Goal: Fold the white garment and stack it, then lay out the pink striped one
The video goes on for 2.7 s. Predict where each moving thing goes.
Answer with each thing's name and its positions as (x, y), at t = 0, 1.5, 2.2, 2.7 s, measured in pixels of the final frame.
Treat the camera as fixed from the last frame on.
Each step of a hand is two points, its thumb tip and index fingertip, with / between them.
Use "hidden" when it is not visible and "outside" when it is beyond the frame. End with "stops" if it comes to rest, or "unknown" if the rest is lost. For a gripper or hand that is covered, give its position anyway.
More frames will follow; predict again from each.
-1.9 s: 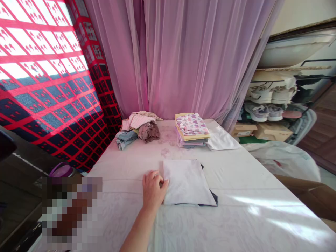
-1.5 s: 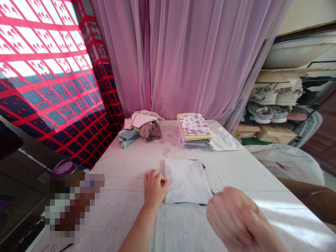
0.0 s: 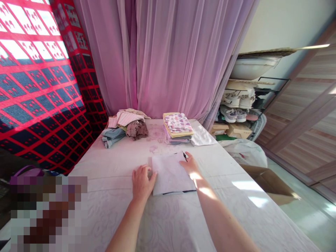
white garment with dark trim: (172, 174) (163, 176) stops
left hand: (153, 173)/(151, 170) (145, 162)/(142, 157) (157, 174)/(155, 165) (148, 166)/(146, 159)
right hand: (180, 161)/(182, 151) (176, 155)/(175, 149) (166, 173)/(164, 164) (168, 165)/(167, 159)

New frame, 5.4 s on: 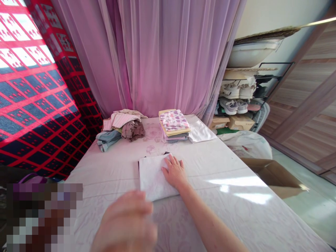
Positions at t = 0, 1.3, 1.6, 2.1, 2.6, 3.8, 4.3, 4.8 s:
left hand: (133, 220)/(137, 205) (159, 185)/(153, 172) (158, 185)/(152, 172) (142, 180)/(138, 174) (142, 181)/(139, 175) (144, 181)/(139, 171) (148, 184)/(144, 172) (162, 191)/(159, 181)
right hand: (163, 167)/(164, 159) (168, 177)/(165, 169) (170, 177)/(168, 167) (174, 174)/(174, 165) (176, 174)/(175, 166) (174, 174)/(174, 162) (167, 174)/(165, 177) (156, 172)/(163, 182)

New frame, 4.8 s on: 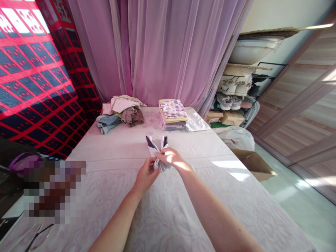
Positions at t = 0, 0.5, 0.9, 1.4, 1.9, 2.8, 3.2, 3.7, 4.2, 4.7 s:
white garment with dark trim: (159, 154) (164, 152) (199, 140) (194, 115) (194, 116) (192, 117) (194, 119) (197, 120) stops
left hand: (160, 168)/(157, 161) (150, 161)/(150, 160) (141, 157)/(141, 153) (141, 157)/(138, 152) stops
right hand: (155, 153)/(161, 161) (167, 154)/(169, 158) (200, 142)/(201, 147) (199, 117)/(198, 118) unknown

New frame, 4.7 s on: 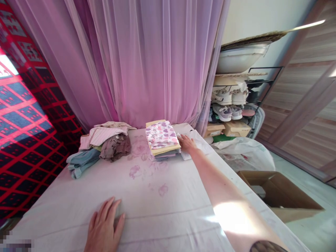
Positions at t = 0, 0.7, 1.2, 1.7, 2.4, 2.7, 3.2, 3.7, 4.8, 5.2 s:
pink striped garment: (104, 136) (104, 136) (104, 136) (104, 136) (104, 136) (104, 135) (104, 135) (105, 143) (93, 171) (93, 171)
orange and green floral garment: hidden hidden hidden hidden hidden hidden hidden (81, 142) (81, 142) (95, 140)
right hand: (180, 143)/(176, 138) (188, 164)/(183, 159) (160, 203)/(154, 196) (144, 188)/(144, 182) (149, 179)/(149, 178) (150, 181)/(149, 179) (147, 181)/(146, 181) (147, 181)/(146, 181) (146, 182)/(146, 181) (149, 183)/(148, 183)

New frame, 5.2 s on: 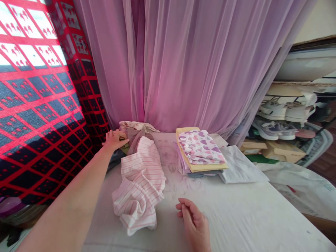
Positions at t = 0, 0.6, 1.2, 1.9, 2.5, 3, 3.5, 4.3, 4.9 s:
pink striped garment: (142, 182) (142, 182) (142, 182) (142, 182) (158, 234) hidden hidden hidden hidden
cream patterned garment: (139, 127) (139, 127) (139, 131) (129, 127) (127, 177) (133, 169) (134, 148) (129, 163) (129, 163)
orange and green floral garment: (122, 138) (125, 150) (125, 159) (125, 159) (107, 163) (109, 160) (112, 150) stops
light blue garment: (117, 158) (115, 171) (113, 182) (113, 182) (98, 188) (103, 185) (106, 167) (105, 173) (105, 173)
left hand: (129, 140)/(117, 130) (130, 155)/(127, 157) (127, 140)/(129, 135) (119, 116)/(119, 113) (123, 211)/(126, 185) (140, 189)/(131, 168) (138, 171)/(130, 154) outside/(152, 245) outside/(157, 236)
right hand: (183, 205)/(179, 202) (181, 204)/(177, 202) (180, 206)/(177, 203) (180, 205)/(176, 202) (167, 210)/(167, 195) unknown

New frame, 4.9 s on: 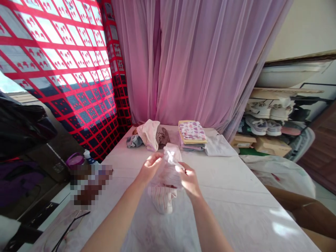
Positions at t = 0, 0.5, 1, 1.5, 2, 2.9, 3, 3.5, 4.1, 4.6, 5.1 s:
pink striped garment: (167, 175) (178, 171) (178, 176) (176, 181) (178, 182) (164, 173) (165, 176) (165, 175) (166, 177) (167, 178) (159, 175)
left hand: (161, 161)/(162, 159) (167, 189)/(168, 181) (171, 189)/(173, 185) (160, 171)/(160, 160) (168, 185)/(168, 160) (146, 144)/(146, 143) (147, 147)/(145, 144) (155, 141)/(150, 134) (150, 151)/(149, 148) (143, 154)/(143, 157) (131, 164)/(125, 159)
right hand: (177, 168)/(175, 167) (218, 178)/(219, 174) (199, 172)/(203, 165) (177, 170)/(173, 171) (185, 167)/(182, 170) (181, 148)/(178, 145) (182, 155)/(179, 152) (188, 168)/(184, 167) (191, 175)/(192, 166) (204, 166)/(202, 164) (169, 191)/(168, 178)

